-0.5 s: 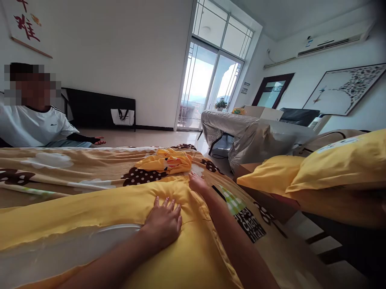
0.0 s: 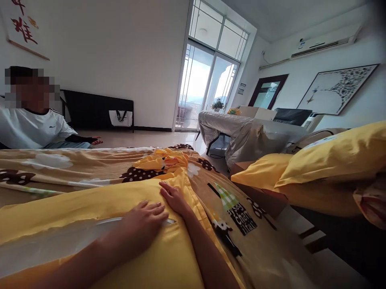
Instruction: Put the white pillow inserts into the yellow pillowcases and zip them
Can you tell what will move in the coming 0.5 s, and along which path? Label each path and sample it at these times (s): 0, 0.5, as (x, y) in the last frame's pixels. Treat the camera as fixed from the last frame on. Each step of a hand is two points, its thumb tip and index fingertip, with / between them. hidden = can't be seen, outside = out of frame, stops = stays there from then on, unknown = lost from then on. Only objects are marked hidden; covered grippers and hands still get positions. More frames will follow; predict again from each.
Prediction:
white pillow insert: (60, 247) (65, 254)
left hand: (160, 220)/(166, 215) (113, 230)/(131, 217)
right hand: (161, 189)/(157, 183) (146, 217)/(147, 203)

